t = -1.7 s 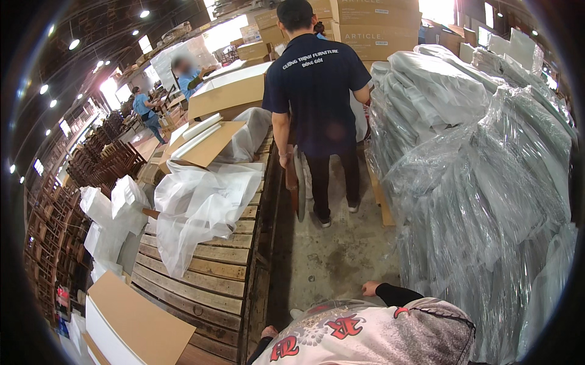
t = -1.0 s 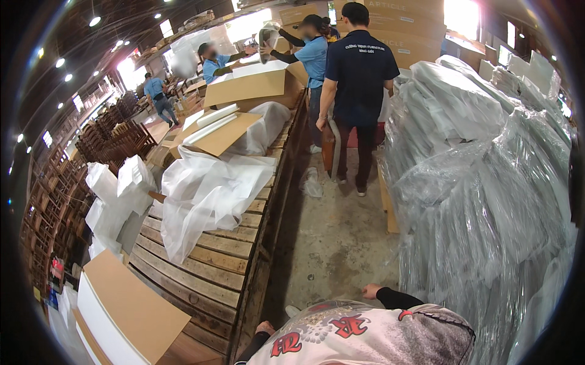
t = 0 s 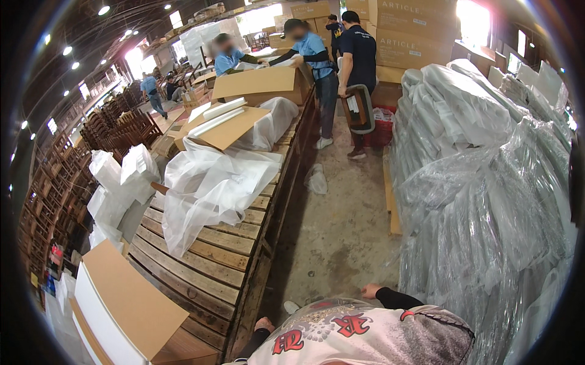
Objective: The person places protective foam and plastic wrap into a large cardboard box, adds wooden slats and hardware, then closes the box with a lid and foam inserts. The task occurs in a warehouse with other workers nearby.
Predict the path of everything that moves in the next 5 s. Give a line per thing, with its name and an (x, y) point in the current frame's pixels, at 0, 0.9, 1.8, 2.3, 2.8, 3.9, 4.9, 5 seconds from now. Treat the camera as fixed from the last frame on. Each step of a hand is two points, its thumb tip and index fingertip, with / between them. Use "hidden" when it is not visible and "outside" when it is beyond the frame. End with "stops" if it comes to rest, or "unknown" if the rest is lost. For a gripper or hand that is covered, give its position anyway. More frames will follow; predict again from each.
left hand: (273, 328)/(271, 326) (272, 322)/(271, 321) (263, 291)/(260, 291) (252, 274)/(250, 274) (255, 274)/(252, 276) stops
right hand: (361, 299)/(360, 293) (365, 293)/(363, 290) (345, 267)/(347, 263) (334, 271)/(336, 268) (336, 254)/(337, 251) (333, 258)/(335, 255) stops

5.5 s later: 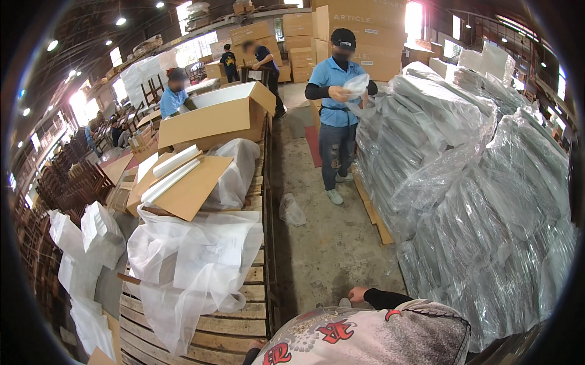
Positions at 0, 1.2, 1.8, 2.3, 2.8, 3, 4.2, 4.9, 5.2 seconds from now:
left hand: (269, 340)/(262, 343) (266, 341)/(265, 342) (268, 340)/(267, 342) (296, 346)/(295, 348) (337, 344)/(336, 347) (335, 348)/(335, 351) (335, 352)/(335, 353) (346, 356)/(347, 356) (363, 349)/(364, 347)
right hand: (349, 303)/(348, 297) (349, 299)/(349, 294) (351, 297)/(350, 293) (362, 270)/(358, 267) (378, 266)/(373, 265) (376, 263)/(371, 261) (344, 268)/(338, 266) (283, 299)/(281, 301) (273, 350)/(271, 353)

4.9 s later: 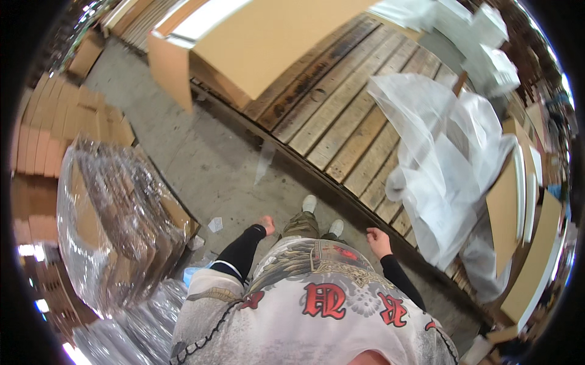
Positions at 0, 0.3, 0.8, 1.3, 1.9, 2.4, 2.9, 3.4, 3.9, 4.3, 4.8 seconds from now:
left hand: (272, 227)/(272, 226) (265, 241)/(265, 242) (248, 249)/(248, 250) (265, 252)/(267, 252) (250, 257)/(252, 259) (262, 252)/(262, 252) (248, 225)/(248, 222) (233, 221)/(234, 223) (225, 215)/(225, 218) (208, 183)/(207, 184) (210, 179)/(208, 180)
right hand: (368, 235)/(367, 230) (332, 187)/(330, 181) (309, 161)/(309, 158) (284, 162)/(284, 161) (297, 159)/(297, 156) (288, 155)/(288, 153) (315, 159)/(320, 158) (289, 144)/(291, 144) (297, 145)/(301, 145) (306, 159)/(310, 160) (267, 183)/(271, 181)

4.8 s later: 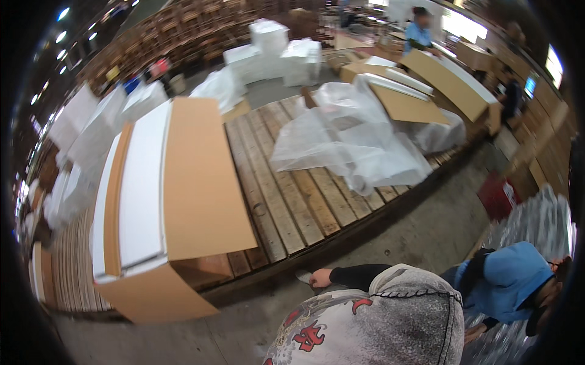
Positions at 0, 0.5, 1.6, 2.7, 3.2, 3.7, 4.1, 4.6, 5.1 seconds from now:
large foam-lined cardboard box: (452, 87) (452, 87) (452, 87) (452, 87) (452, 87) (456, 100) stops
left hand: (276, 339)/(275, 342) (260, 306)/(258, 307) (346, 224)/(343, 224) (445, 174)/(443, 172) (489, 115)/(488, 108) (485, 117)/(482, 103) (482, 115)/(481, 104) stops
right hand: (314, 287)/(312, 284) (376, 275)/(377, 275) (425, 251)/(423, 250) (480, 221)/(480, 221) (481, 208)/(481, 209) (495, 148)/(498, 142) (489, 112)/(486, 100) stops

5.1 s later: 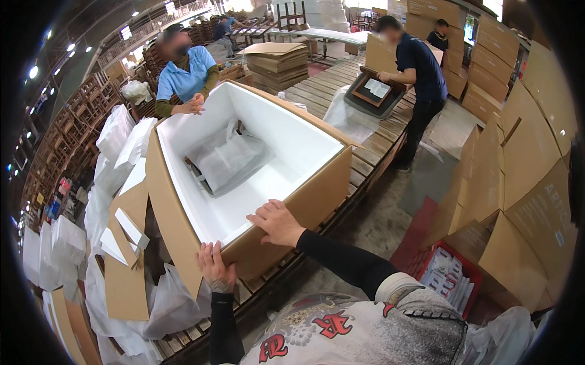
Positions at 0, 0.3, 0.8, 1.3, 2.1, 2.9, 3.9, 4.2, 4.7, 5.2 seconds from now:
left hand: (233, 264)/(217, 243) (233, 264)/(217, 243) (235, 265)/(218, 243) (236, 274)/(222, 244) stops

